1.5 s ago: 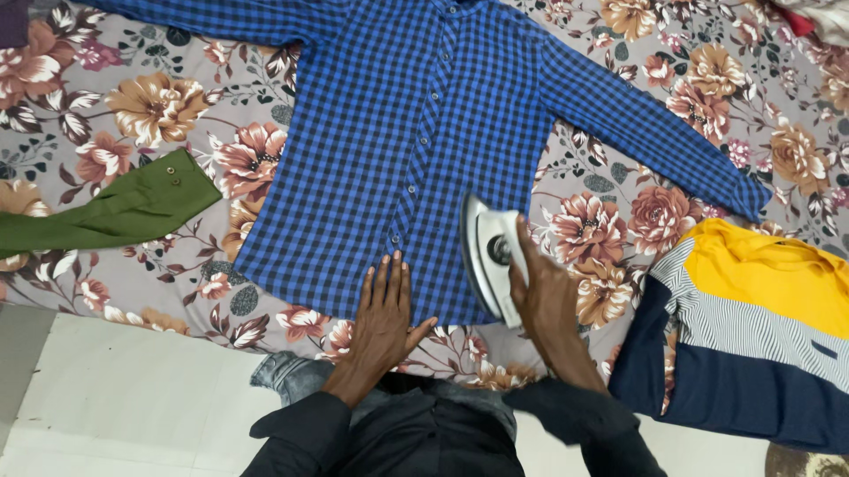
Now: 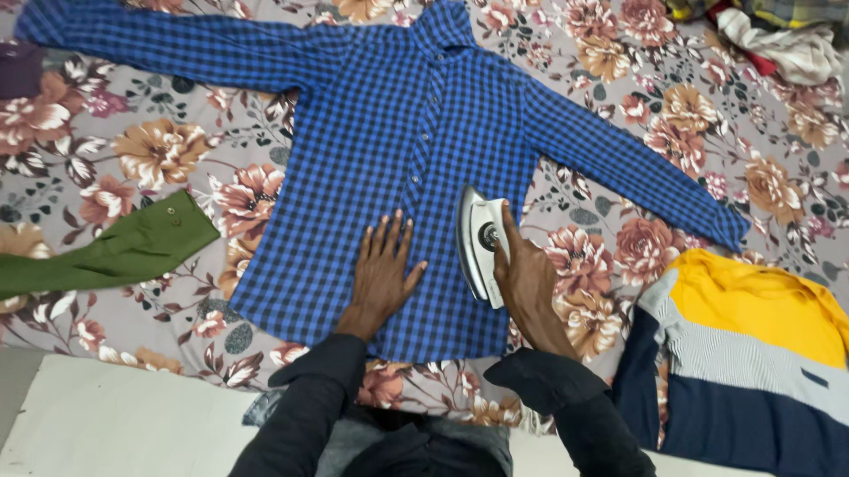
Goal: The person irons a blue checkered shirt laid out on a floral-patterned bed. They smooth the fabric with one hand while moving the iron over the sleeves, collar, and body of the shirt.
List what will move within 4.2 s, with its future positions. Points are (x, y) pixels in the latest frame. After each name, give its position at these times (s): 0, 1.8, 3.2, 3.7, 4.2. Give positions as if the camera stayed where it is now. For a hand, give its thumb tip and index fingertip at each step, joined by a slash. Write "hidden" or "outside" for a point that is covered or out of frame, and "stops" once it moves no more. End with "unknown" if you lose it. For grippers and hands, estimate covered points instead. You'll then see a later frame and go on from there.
white clothes iron: (483, 245) outside outside outside outside
blue checkered shirt: (405, 179) (405, 179) (376, 150) (356, 132) (329, 118)
left hand: (425, 261)/(407, 220) (191, 110)/(182, 98) outside (236, 79)/(247, 61) (214, 54)/(213, 47)
right hand: (498, 242)/(509, 198) outside outside outside outside

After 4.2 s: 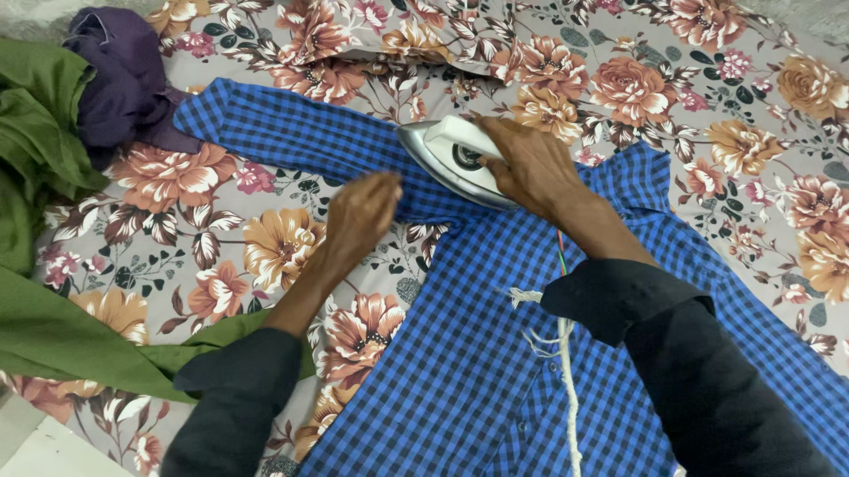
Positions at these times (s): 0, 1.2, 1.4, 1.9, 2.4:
white clothes iron: (460, 160) (431, 162) (430, 160) (467, 174) (481, 176)
left hand: (397, 191)/(397, 179) (414, 204)/(351, 162) (424, 213)/(356, 163) stops
right hand: (489, 162)/(477, 113) (424, 144)/(453, 127) (417, 134)/(452, 118) (458, 149)/(490, 136) (474, 150)/(508, 131)

